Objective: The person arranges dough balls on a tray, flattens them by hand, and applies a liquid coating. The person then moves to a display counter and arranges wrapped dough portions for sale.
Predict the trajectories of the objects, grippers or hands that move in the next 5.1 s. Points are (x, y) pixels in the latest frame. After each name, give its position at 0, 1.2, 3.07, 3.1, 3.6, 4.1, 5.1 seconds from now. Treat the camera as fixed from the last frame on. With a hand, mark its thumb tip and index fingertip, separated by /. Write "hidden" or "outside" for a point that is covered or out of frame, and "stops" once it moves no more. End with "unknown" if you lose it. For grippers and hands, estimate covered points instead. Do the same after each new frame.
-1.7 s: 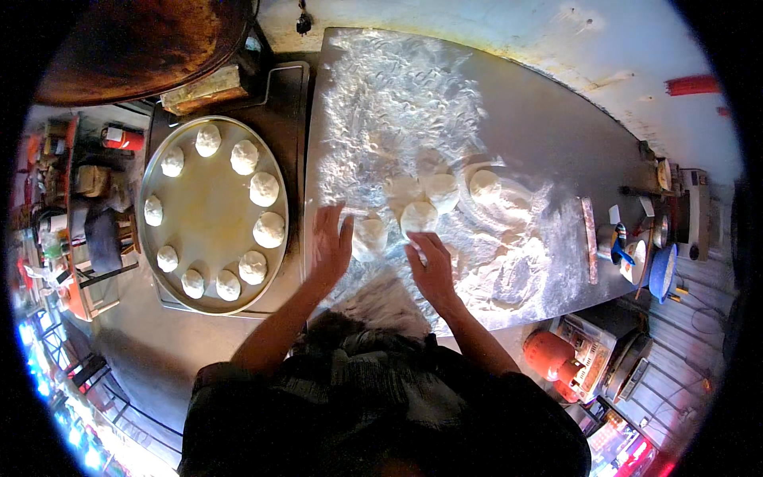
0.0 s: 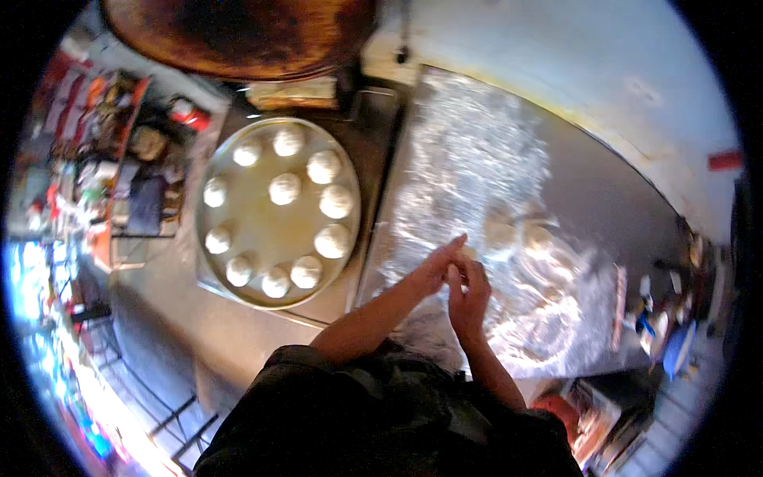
white dough ball: (463, 259) (288, 240) stops
white dough ball: (500, 230) (502, 229) (249, 228) stops
white dough ball: (538, 241) (538, 241) (307, 211) (277, 187) (250, 193) stops
left hand: (456, 240)/(467, 262) (489, 220)/(493, 229) (317, 191)/(319, 188) (297, 181)/(298, 180) (400, 265)/(408, 247) (461, 318)/(462, 282) (277, 174)/(261, 143)
right hand: (455, 268)/(458, 258) (498, 232)/(499, 227) (487, 267)/(487, 264) (481, 268)/(482, 266) (417, 295)/(431, 265) (483, 303)/(508, 282) (288, 163)/(293, 130)

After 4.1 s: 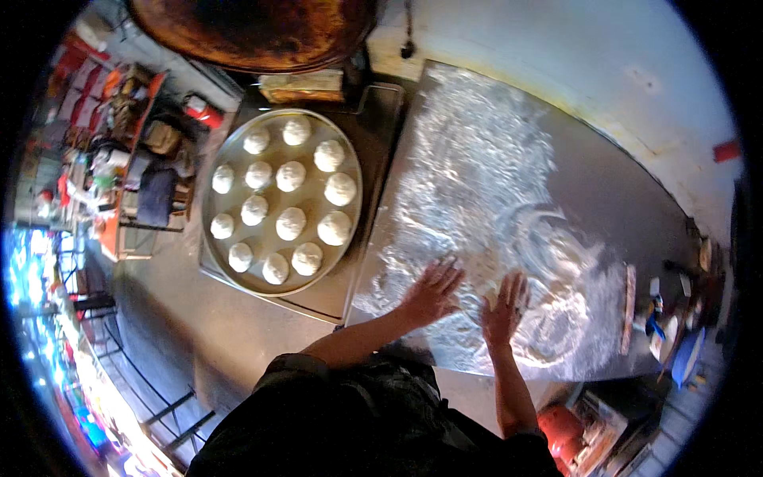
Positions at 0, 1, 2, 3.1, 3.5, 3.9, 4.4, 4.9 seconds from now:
left hand: (460, 311)/(462, 272) (286, 161)/(273, 131) (358, 255)/(358, 204) (244, 195)/(227, 173) (250, 189)/(235, 166) (240, 184)/(219, 161) (458, 322)/(470, 283) (373, 280)/(364, 237)
right hand: (484, 297)/(509, 275) (297, 151)/(303, 120) (370, 230)/(396, 197) (324, 189)/(337, 156) (320, 170)/(335, 143) (316, 196)/(333, 160) (490, 294)/(522, 280) (420, 262)/(440, 232)

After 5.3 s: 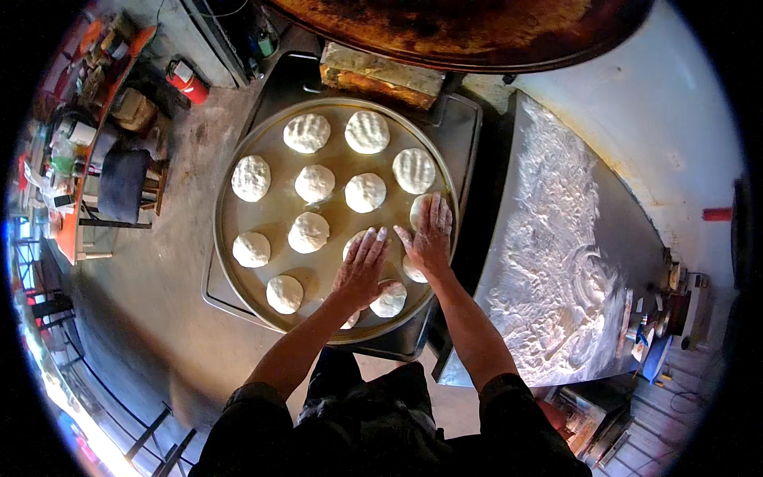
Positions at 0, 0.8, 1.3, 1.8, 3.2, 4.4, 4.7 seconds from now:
left hand: (399, 285)/(388, 242) (385, 222)/(384, 179) (481, 323)/(501, 290) (531, 359)/(545, 323) (350, 209)/(340, 170) (355, 318)/(331, 286) (326, 304)/(299, 272)
right hand: (397, 230)/(428, 199) (375, 280)/(412, 250) (491, 321)/(525, 307) (549, 318)/(573, 306) (360, 332)/(377, 289) (403, 360)/(407, 317) (338, 346)/(327, 305)

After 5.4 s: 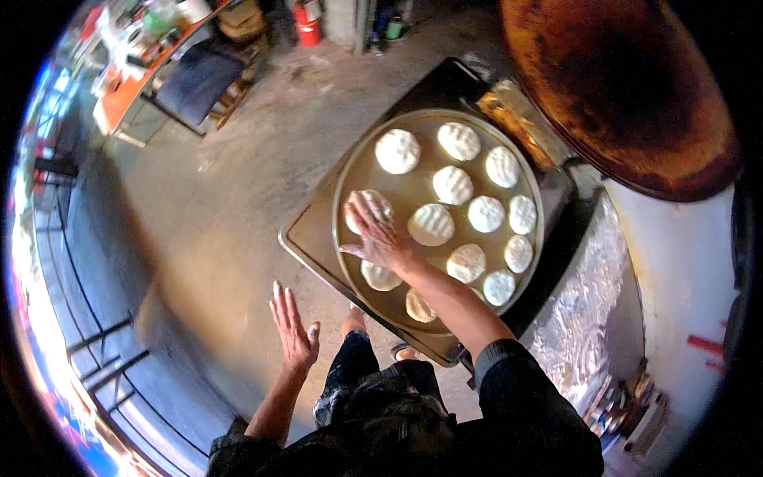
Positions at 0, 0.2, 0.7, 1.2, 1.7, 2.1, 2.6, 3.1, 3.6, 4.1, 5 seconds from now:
left hand: (319, 325)/(288, 290) (339, 320)/(312, 282) (523, 375)/(529, 355) (309, 354)/(308, 349) (280, 327)/(283, 329) (276, 336)/(279, 341) (265, 329)/(269, 330) (311, 342)/(308, 326) (323, 339)/(317, 342) (273, 320)/(275, 326) (322, 338)/(321, 326)
right hand: (344, 250)/(351, 203) (356, 257)/(378, 213) (546, 331)/(570, 327) (557, 343)/(580, 339) (479, 176)/(507, 159) (458, 164)/(487, 138) (429, 157)/(460, 123) (550, 356)/(573, 357) (527, 310)/(558, 296) (490, 214)/(517, 195) (549, 359)/(568, 357)

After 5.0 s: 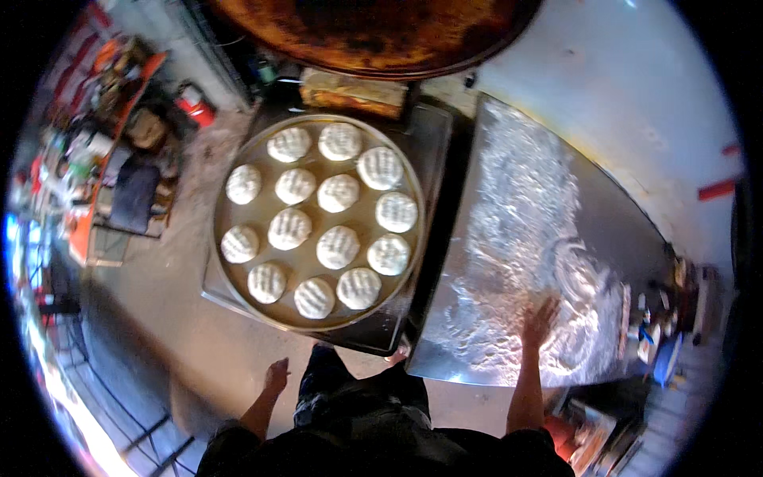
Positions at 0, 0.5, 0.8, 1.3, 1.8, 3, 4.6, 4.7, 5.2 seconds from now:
left hand: (289, 368)/(286, 358) (277, 375)/(278, 374) (243, 376)/(254, 377) (254, 377)/(267, 377) (270, 388)/(280, 389) (290, 379)/(295, 383) (273, 402)/(282, 401) (270, 396)/(277, 395) (252, 374)/(260, 376)
right hand: (528, 308)/(552, 296) (286, 251)/(296, 208) (237, 214)/(242, 175) (237, 246)/(231, 202) (237, 268)/(228, 228) (484, 303)/(512, 277) (309, 338)/(293, 295) (325, 329)/(323, 280) (377, 301)/(402, 261)

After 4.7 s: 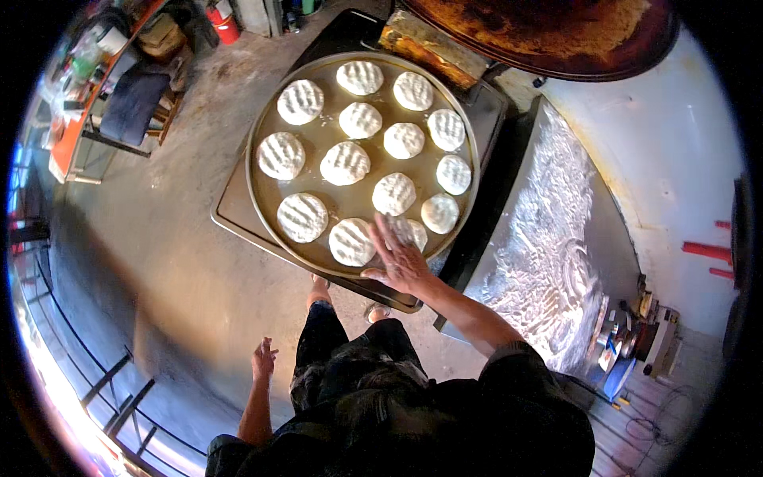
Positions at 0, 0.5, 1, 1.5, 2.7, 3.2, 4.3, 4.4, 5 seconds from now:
left hand: (265, 339)/(269, 339) (250, 314)/(255, 316) (261, 307)/(265, 309) (239, 314)/(243, 318) (266, 296)/(265, 279) (339, 290)/(372, 256) (434, 259)/(449, 219) (438, 252)/(451, 212) (464, 218)/(461, 180)
right hand: (363, 277)/(373, 225) (421, 257)/(455, 224) (477, 253)/(511, 235) (424, 188)/(457, 165) (323, 243)/(340, 191) (456, 310)/(486, 291) (486, 329)/(512, 315) (486, 330)/(511, 318) (493, 334)/(517, 323)

